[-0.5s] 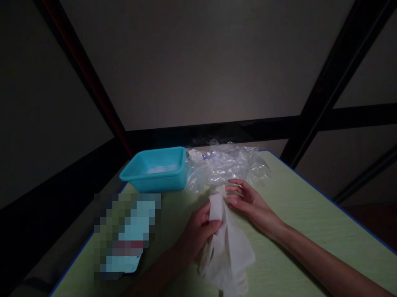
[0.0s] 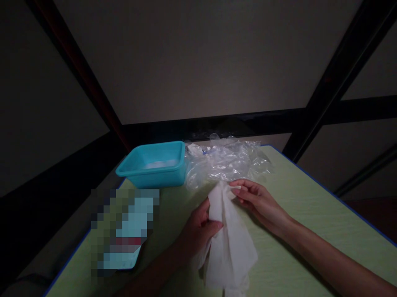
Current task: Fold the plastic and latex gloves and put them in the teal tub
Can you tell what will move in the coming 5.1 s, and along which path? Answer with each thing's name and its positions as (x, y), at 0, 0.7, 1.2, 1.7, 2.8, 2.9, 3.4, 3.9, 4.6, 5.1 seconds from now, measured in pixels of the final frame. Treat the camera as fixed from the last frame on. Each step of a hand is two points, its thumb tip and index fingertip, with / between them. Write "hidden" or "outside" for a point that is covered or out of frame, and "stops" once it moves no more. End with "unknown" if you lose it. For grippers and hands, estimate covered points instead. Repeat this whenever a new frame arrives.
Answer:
white latex glove: (228, 239) (233, 214) (223, 188) (230, 215) (232, 223) (233, 224) (230, 217) (231, 208) stops
left hand: (226, 225)/(226, 198) (209, 215)/(204, 209) (203, 200)/(203, 197) (212, 243)/(216, 245) (201, 239)/(203, 234) (197, 239)/(203, 237) (194, 230)/(203, 233) (196, 210)/(199, 211) (192, 208)/(193, 199) (191, 206)/(193, 196)
right hand: (232, 189)/(231, 185) (258, 168)/(258, 160) (281, 156)/(277, 170) (266, 206)/(260, 200) (294, 230)/(283, 235) (293, 234)/(281, 237) (271, 218)/(278, 222) (264, 199)/(268, 201) (266, 200)/(262, 194) (268, 195)/(262, 191)

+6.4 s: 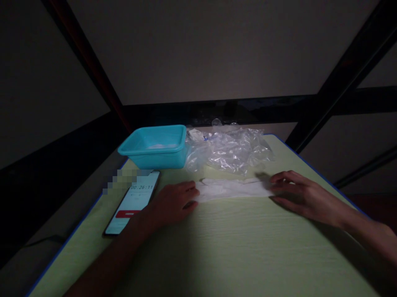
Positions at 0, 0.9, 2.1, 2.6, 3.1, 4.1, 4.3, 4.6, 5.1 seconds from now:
white latex glove: (232, 189) (229, 187) (233, 196) (231, 202) (234, 184) (229, 205) (235, 204) (234, 202) (242, 193)
left hand: (194, 201)/(196, 199) (212, 210)/(223, 197) (210, 220)/(231, 214) (210, 227)/(221, 205) (190, 193)/(203, 185) (186, 215)/(206, 197) (215, 226)/(224, 198) (218, 234)/(224, 202) (205, 202)/(213, 192)
right hand: (275, 197)/(269, 194) (279, 189)/(271, 186) (251, 108)/(253, 108) (261, 168)/(263, 167) (275, 170)/(276, 171) (267, 197)/(269, 190) (263, 195)/(273, 193) (267, 189)/(269, 180) (273, 163)/(277, 155)

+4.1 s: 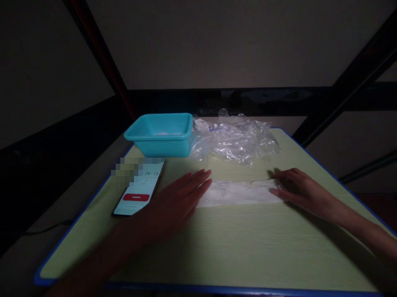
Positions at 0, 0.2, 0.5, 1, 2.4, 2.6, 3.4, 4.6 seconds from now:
white latex glove: (236, 193) (241, 193) (240, 191) (249, 182) (261, 176) (258, 175) (253, 175) (224, 194)
left hand: (194, 200)/(213, 184) (221, 212)/(231, 186) (223, 220)/(230, 190) (211, 189)/(220, 181) (259, 209)/(256, 184) (260, 210)/(258, 185) (256, 208)/(260, 188) (205, 190)/(220, 185)
right hand: (273, 187)/(276, 181) (270, 185)/(279, 184) (274, 179)/(277, 172) (284, 153)/(288, 146) (291, 150)/(289, 149) unknown

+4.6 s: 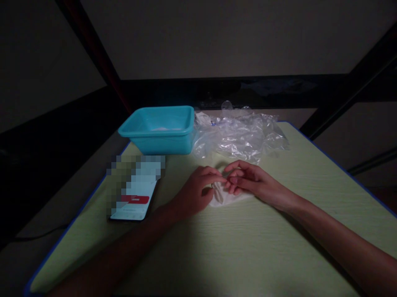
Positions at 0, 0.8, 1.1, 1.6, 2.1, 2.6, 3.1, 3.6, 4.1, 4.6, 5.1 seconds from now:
white latex glove: (231, 195) (240, 189) (240, 189) (239, 188) (239, 190) (238, 191) (234, 192) stops
left hand: (208, 190)/(225, 185) (213, 190)/(222, 196) (213, 191)/(220, 197) (213, 189)/(220, 195) (209, 193)/(219, 198) (209, 194)/(218, 199) (207, 194)/(218, 198) (207, 192)/(218, 198) (209, 195)/(220, 204) (207, 196)/(215, 206) (204, 196)/(216, 207)
right hand: (228, 181)/(226, 173) (249, 164)/(252, 165) (248, 167)/(249, 168) (247, 170)/(247, 172) (242, 175)/(243, 177) (242, 178)/(242, 178) (242, 189)/(235, 183) (244, 189)/(236, 185) (244, 182)/(240, 182) (243, 186)/(235, 185) (244, 184)/(238, 182)

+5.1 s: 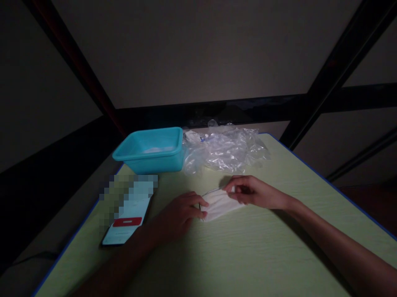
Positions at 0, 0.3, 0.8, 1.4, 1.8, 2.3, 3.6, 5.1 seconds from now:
white latex glove: (222, 205) (225, 200) (227, 200) (226, 198) (223, 191) (233, 230) (211, 205) (208, 195)
left hand: (195, 212)/(207, 222) (192, 214)/(207, 222) (191, 215)/(207, 222) (194, 213)/(207, 221) (195, 208)/(211, 201) (196, 182)/(217, 194) (209, 198)/(211, 200) (205, 196)/(207, 197)
right hand: (229, 196)/(226, 195) (237, 182)/(239, 181) (237, 189)/(234, 176) (238, 192)/(233, 174) (234, 179)/(236, 161) (236, 195)/(242, 159) (213, 200)/(219, 200) (213, 195)/(219, 194)

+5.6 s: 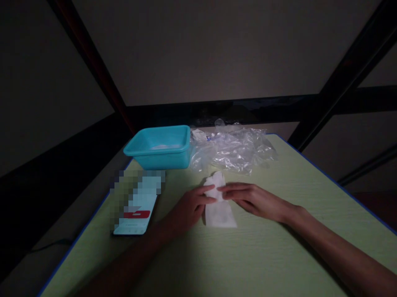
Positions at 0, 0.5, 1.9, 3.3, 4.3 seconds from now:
white latex glove: (218, 203) (216, 201) (216, 203) (220, 196) (219, 194)
left hand: (204, 204)/(221, 202) (200, 208)/(220, 211) (212, 197)/(223, 190) (219, 208)/(223, 189) (235, 232)/(232, 196)
right hand: (235, 198)/(221, 202) (226, 238)/(224, 225) (229, 220)/(230, 227) (224, 191)/(222, 185) (232, 191)/(217, 185)

